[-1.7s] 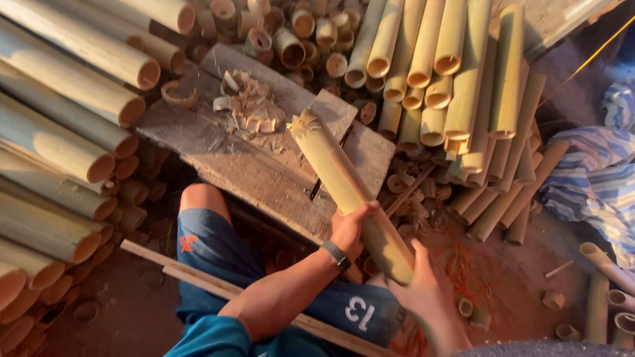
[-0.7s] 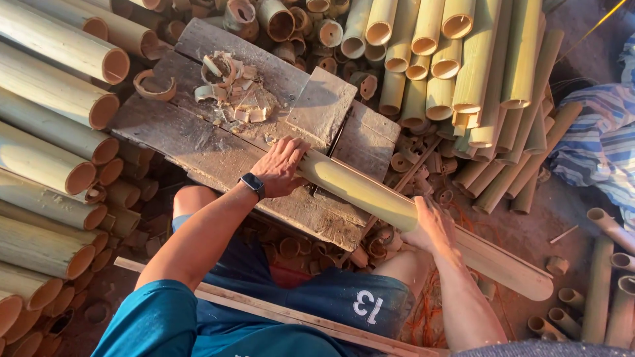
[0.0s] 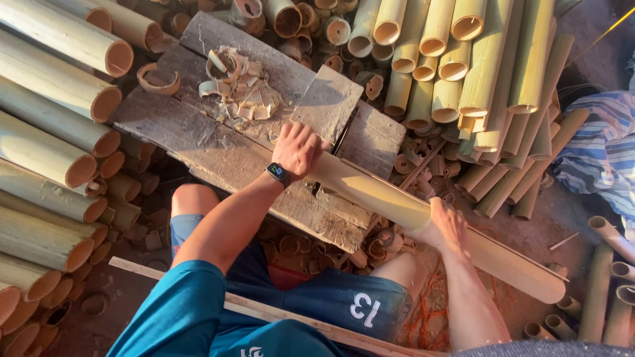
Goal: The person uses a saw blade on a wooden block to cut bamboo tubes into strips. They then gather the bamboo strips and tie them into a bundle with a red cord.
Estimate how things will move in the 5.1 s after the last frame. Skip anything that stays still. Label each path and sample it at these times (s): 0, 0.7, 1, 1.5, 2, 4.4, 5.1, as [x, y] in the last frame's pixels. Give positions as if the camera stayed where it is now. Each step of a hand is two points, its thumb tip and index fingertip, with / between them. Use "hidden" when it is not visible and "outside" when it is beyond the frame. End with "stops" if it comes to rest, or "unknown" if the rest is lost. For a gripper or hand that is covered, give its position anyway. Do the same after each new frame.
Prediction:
bamboo tube: [427, 220] [422, 217] [419, 224] [417, 259] [401, 268] hidden hidden
bamboo tube: hidden hidden hidden hidden hidden outside [456, 346]
thin bamboo measuring stick: [461, 224] [450, 224] [445, 224] [429, 237] [414, 249] [442, 348] [378, 346]
short bamboo offcut: hidden hidden hidden [300, 182] [297, 203] hidden hidden
left hand: [321, 146]/[312, 142] [318, 148]/[310, 144] [323, 144]/[315, 147] [305, 147]/[298, 163] [260, 149]/[279, 168] [355, 303]/[355, 282] unknown
right hand: [405, 235]/[430, 212] [405, 228]/[428, 209] [399, 235]/[427, 220] [407, 260]/[415, 249] [413, 281]/[409, 272] [414, 346]/outside [377, 329]/[373, 346]

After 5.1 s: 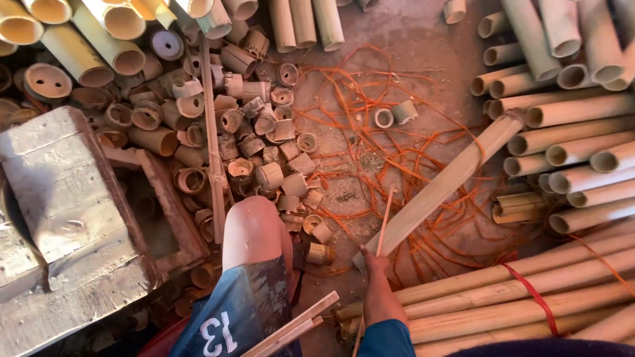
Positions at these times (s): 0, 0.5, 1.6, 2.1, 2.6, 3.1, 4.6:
bamboo tube: [442, 188] [434, 202] [157, 342] [157, 325] [177, 273] [186, 231] [177, 216]
thin bamboo measuring stick: [377, 256] [375, 319] hidden hidden [231, 240] [202, 202] [212, 184]
right hand: [362, 246]/[377, 257] [386, 255]/[382, 252] [177, 338]/[164, 314] [167, 331]/[157, 301] [219, 269]/[179, 235] [197, 235]/[182, 203] [199, 243]/[195, 185]

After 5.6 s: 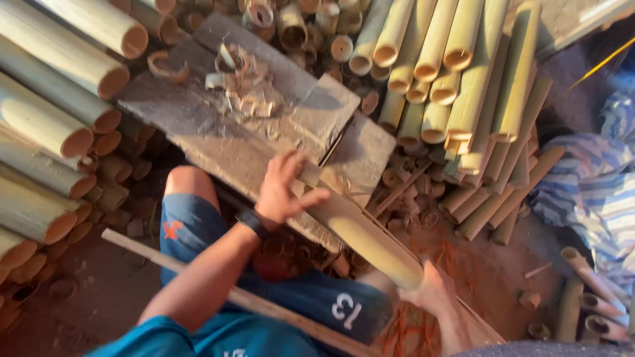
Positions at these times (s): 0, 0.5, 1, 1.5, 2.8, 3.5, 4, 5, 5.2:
bamboo tube: [397, 263] [372, 278] [375, 265] [381, 269] [437, 208] [416, 239] [419, 233] [427, 220] [427, 226]
thin bamboo measuring stick: [422, 263] [402, 278] [394, 267] hidden hidden [434, 237] [439, 234] [466, 230] [469, 238]
left hand: [327, 196]/[307, 153] [270, 174]/[302, 162] [318, 216]/[309, 181] [314, 211]/[303, 204] [427, 233]/[439, 186] [370, 228]/[368, 209] [366, 209]/[386, 186] [380, 210]/[386, 178] [381, 219]/[392, 188]
right hand: [399, 291]/[417, 263] [370, 298]/[386, 264] [392, 277]/[396, 261] [384, 271]/[389, 250] [456, 301]/[461, 267] [401, 254]/[420, 220] [412, 244]/[423, 218] [414, 236]/[438, 216] [417, 244]/[436, 226]

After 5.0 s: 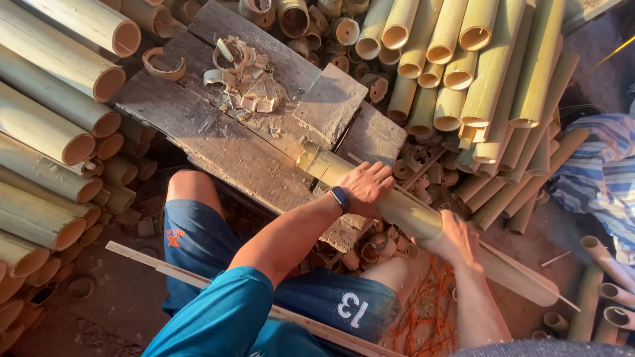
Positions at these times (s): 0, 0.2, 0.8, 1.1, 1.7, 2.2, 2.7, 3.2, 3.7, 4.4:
bamboo tube: [427, 226] [426, 232] [425, 248] [408, 270] [389, 286] [407, 223] outside hidden hidden hidden
thin bamboo measuring stick: [466, 236] [470, 244] [455, 257] [452, 253] [443, 243] [433, 232] [441, 326] outside [432, 327] [409, 272]
short bamboo offcut: hidden [314, 162] [311, 148] [305, 117] hidden hidden hidden hidden hidden hidden
left hand: [378, 216]/[384, 183] [378, 225]/[390, 194] [369, 233]/[382, 196] [315, 122]/[295, 97] [340, 153]/[341, 97] [269, 221]/[287, 183] [209, 37]/[188, 14] [384, 354]/[408, 342] [357, 304]/[363, 290] [322, 259]/[328, 247]
right hand: [413, 242]/[438, 220] [417, 250]/[436, 231] [411, 260]/[430, 232] [401, 294]/[422, 256] [389, 320]/[406, 277] [432, 273]/[470, 251] unknown

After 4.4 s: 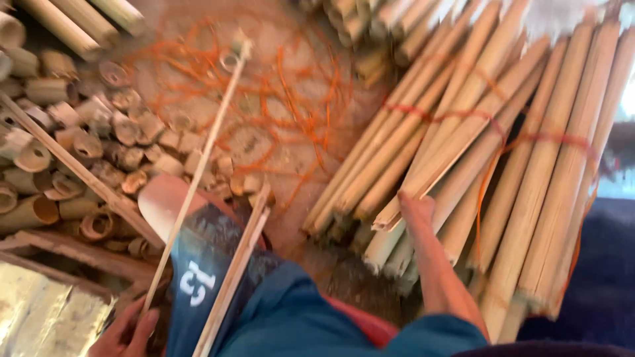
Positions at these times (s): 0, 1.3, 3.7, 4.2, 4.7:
thin bamboo measuring stick: [196, 178] [244, 255] hidden hidden hidden
pale bamboo strips: [228, 283] [221, 334] outside outside outside
bamboo bundle tied with red cord: [466, 134] [381, 176] stops
left hand: [152, 315]/[144, 303] outside outside outside outside
right hand: [399, 192]/[404, 198] [228, 323]/[195, 286] unknown

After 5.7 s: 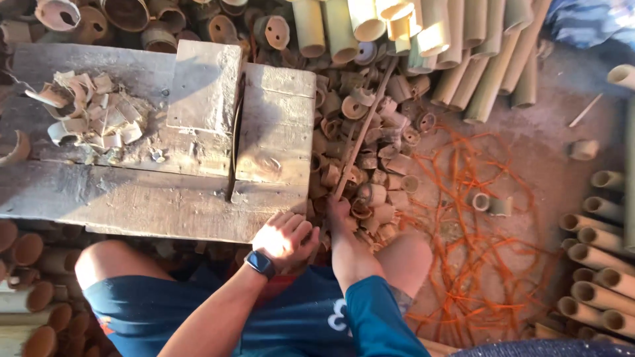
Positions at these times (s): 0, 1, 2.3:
brown split bamboo strips: [357, 147] [351, 163] [450, 274]
left hand: [315, 231]/[304, 236] [312, 234]/[300, 237] [371, 332]/[368, 311]
right hand: [332, 194]/[336, 198] [334, 182]/[330, 189] outside

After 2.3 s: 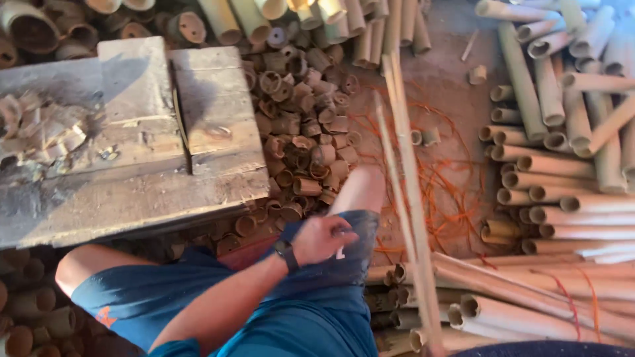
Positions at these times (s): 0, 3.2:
brown split bamboo strips: [412, 198] [310, 142]
right hand: [442, 333]/[440, 351] outside

